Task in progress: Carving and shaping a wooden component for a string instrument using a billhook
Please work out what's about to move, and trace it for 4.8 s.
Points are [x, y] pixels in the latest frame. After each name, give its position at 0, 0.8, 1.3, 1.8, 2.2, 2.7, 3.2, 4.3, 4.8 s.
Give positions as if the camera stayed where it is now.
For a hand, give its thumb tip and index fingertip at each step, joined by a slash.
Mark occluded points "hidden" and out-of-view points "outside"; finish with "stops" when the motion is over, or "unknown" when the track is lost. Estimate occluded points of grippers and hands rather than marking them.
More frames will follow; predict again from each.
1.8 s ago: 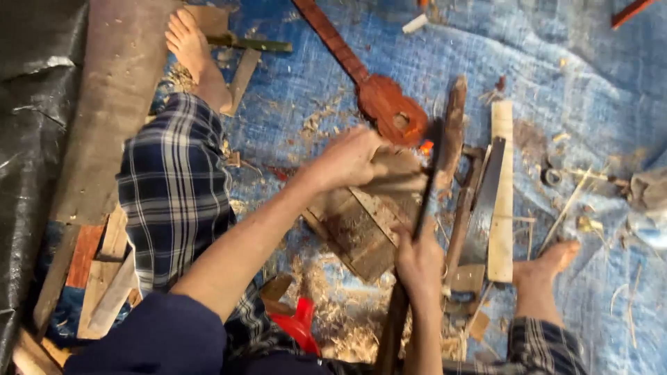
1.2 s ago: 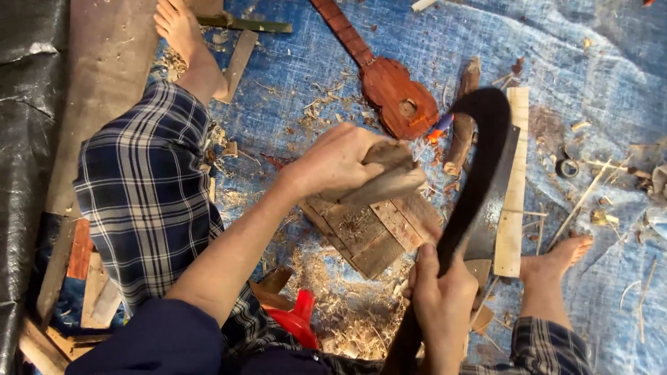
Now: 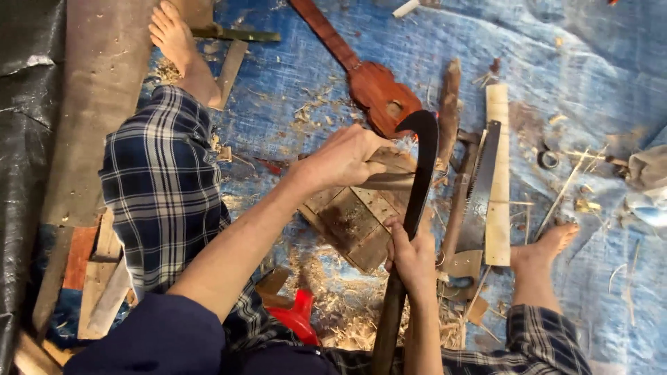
black billhook with long handle: [412, 224] [415, 226] [425, 241] [454, 241] [444, 235] [440, 233] [397, 219] [416, 216] [420, 217]
flat grey-brown wooden instrument body blank: [384, 170] [393, 171] [367, 189] [366, 204] [377, 202] [368, 207] [343, 153] [350, 147] [351, 144]
left hand: [385, 168]/[392, 157] [396, 169]/[394, 168] [364, 140]/[370, 124] [383, 153]/[397, 119] [391, 291]/[425, 238] [376, 246]/[398, 241] [318, 157]/[337, 131] [345, 139]/[359, 121] [336, 138]/[360, 120]
right hand: [398, 225]/[387, 225] [399, 230]/[387, 228] [399, 246]/[385, 243] [419, 246]/[423, 237] [417, 233]/[419, 233] [426, 221]/[415, 227] [382, 218]/[380, 203] [390, 222]/[384, 216] [399, 218]/[384, 224]

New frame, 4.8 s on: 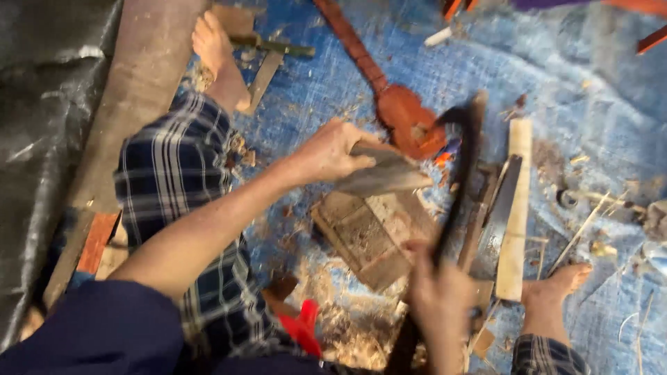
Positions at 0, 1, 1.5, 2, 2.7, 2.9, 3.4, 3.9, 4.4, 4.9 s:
black billhook with long handle: [441, 248] [462, 251] [484, 266] [486, 266] [418, 242] [454, 262] [413, 294] [421, 328] [429, 274] [433, 253]
flat grey-brown wooden instrument body blank: [379, 171] [392, 180] [394, 181] [393, 183] [391, 185] [392, 188] [371, 232] [374, 264] [387, 233] [406, 204]
left hand: [365, 164]/[391, 149] [374, 180]/[395, 165] [386, 176]/[396, 160] [384, 177]/[396, 166] [378, 182]/[400, 168] [375, 185]/[403, 171] [363, 240]/[387, 243] [366, 310]/[390, 291] [402, 252]/[407, 236] [408, 207]/[418, 206]
right hand: [420, 247]/[403, 251] [430, 265]/[420, 249] [442, 271]/[426, 260] [445, 274]/[429, 258] [402, 240]/[389, 242] [421, 267]/[408, 258] [393, 296]/[376, 297] [399, 337]/[392, 351] [416, 268]/[410, 282] [418, 243]/[408, 255]

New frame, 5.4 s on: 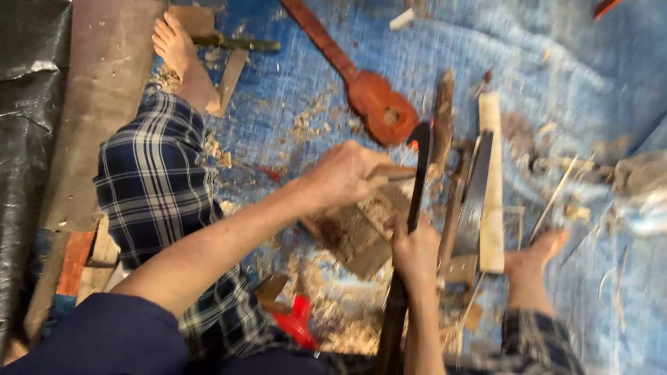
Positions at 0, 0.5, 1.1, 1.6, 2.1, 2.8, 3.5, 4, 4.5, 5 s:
black billhook with long handle: [413, 224] [415, 225] [417, 223] [417, 223] [418, 227] [451, 237] [409, 225] [410, 223] [432, 238] [473, 243]
left hand: [387, 176]/[396, 172] [379, 183]/[389, 178] [378, 178]/[387, 176] [383, 171]/[400, 163] [381, 179]/[396, 169] [372, 183]/[385, 176] [377, 175]/[390, 170] [376, 175]/[392, 164] [371, 178]/[384, 170] [368, 174]/[376, 167]
right hand: [398, 218]/[388, 229] [398, 219]/[388, 230] [399, 212]/[388, 222] [400, 215]/[391, 223] [402, 216]/[390, 229] [424, 233]/[407, 232] [399, 227]/[386, 221] [399, 214]/[385, 217] [424, 219]/[402, 223] [441, 231]/[423, 233]

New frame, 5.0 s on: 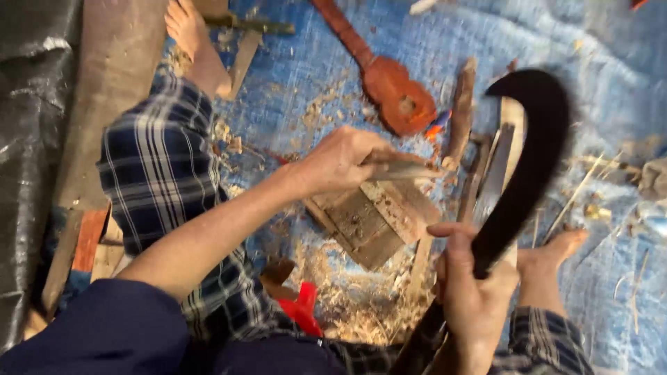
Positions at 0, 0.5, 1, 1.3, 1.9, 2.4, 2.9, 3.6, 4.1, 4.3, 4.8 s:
black billhook with long handle: [490, 248] [498, 251] [426, 244] [472, 259] [452, 250] [421, 232] [461, 242] [426, 228] [420, 229] [423, 230] [437, 239]
flat grey-brown wooden instrument body blank: [390, 168] [389, 167] [376, 195] [368, 234] [381, 197] [397, 181] [394, 183] stops
left hand: [384, 168]/[393, 161] [382, 169]/[391, 162] [380, 197]/[410, 194] [363, 268]/[373, 267] [364, 216]/[393, 208] [400, 181]/[408, 178] [394, 185]/[403, 185] [388, 187]/[400, 179] [391, 184]/[403, 181] [392, 186]/[404, 180] [393, 185]/[400, 187]
right hand: [457, 233]/[437, 233] [454, 244]/[436, 236] [402, 239]/[388, 240] [450, 249]/[433, 247] [438, 248]/[428, 253] [407, 218]/[404, 233] [434, 239]/[433, 246] [412, 217]/[395, 226] [405, 212]/[394, 217] [404, 219]/[395, 224] [414, 236]/[401, 236]

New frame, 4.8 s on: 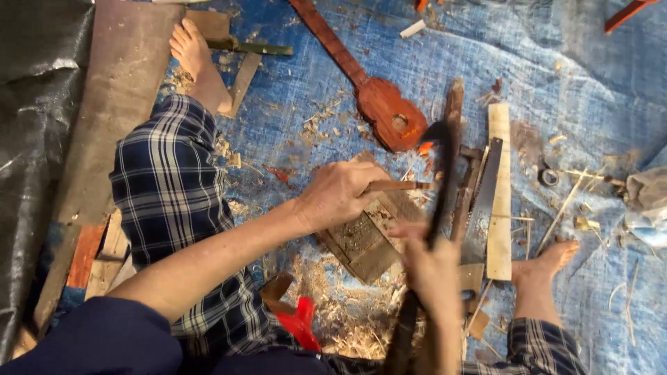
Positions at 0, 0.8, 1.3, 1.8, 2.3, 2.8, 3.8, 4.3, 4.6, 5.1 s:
black billhook with long handle: [430, 240] [412, 227] [420, 243] [446, 241] [427, 233] [411, 220] [449, 226] [418, 226] [413, 225] [419, 221]
flat grey-brown wooden instrument body blank: [381, 186] [378, 182] [413, 210] [357, 179] [367, 177] [377, 171] [381, 173] [386, 179] [384, 176] [394, 175]
left hand: [384, 187]/[391, 189] [380, 184]/[389, 183] [363, 196]/[363, 204] [349, 208]/[358, 208] [348, 181]/[361, 174] [375, 169]/[387, 168] [372, 169]/[387, 172] [380, 176]/[394, 174] [384, 175]/[397, 171] [394, 166]/[404, 166]
right hand: [408, 238]/[394, 238] [394, 221]/[384, 226] [396, 239]/[384, 241] [425, 228]/[423, 216] [415, 229]/[412, 225] [403, 205]/[406, 216] [435, 227]/[435, 217] [409, 216]/[404, 224] [396, 223]/[400, 226] [401, 209]/[400, 233]

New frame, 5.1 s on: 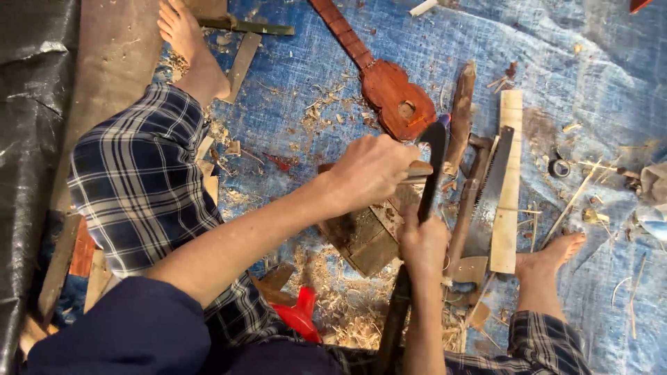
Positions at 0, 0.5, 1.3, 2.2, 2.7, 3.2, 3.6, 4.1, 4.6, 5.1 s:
black billhook with long handle: [422, 219] [473, 241] [422, 223] [449, 229] [406, 269] [405, 285] [403, 238] [424, 245] [429, 246] [402, 232]
flat grey-brown wooden instrument body blank: [398, 172] [391, 175] [398, 176] [392, 176] [350, 220] [347, 231] [362, 196] [371, 192] [375, 187] [376, 186]
left hand: [398, 164]/[409, 163] [384, 165]/[408, 148] [393, 178]/[406, 169] [384, 171]/[384, 174] [364, 229]/[365, 238] [362, 260]/[366, 255] [365, 198]/[379, 190] [366, 190]/[382, 193] [362, 178]/[373, 186] [371, 185]/[384, 188]
right hand: [403, 206]/[403, 230] [447, 224]/[478, 193] [412, 214]/[407, 234] [421, 220]/[406, 226] [388, 261]/[380, 283] [386, 276]/[383, 302] [385, 229]/[372, 241] [406, 237]/[385, 241] [404, 242]/[384, 238] [388, 216]/[372, 222]

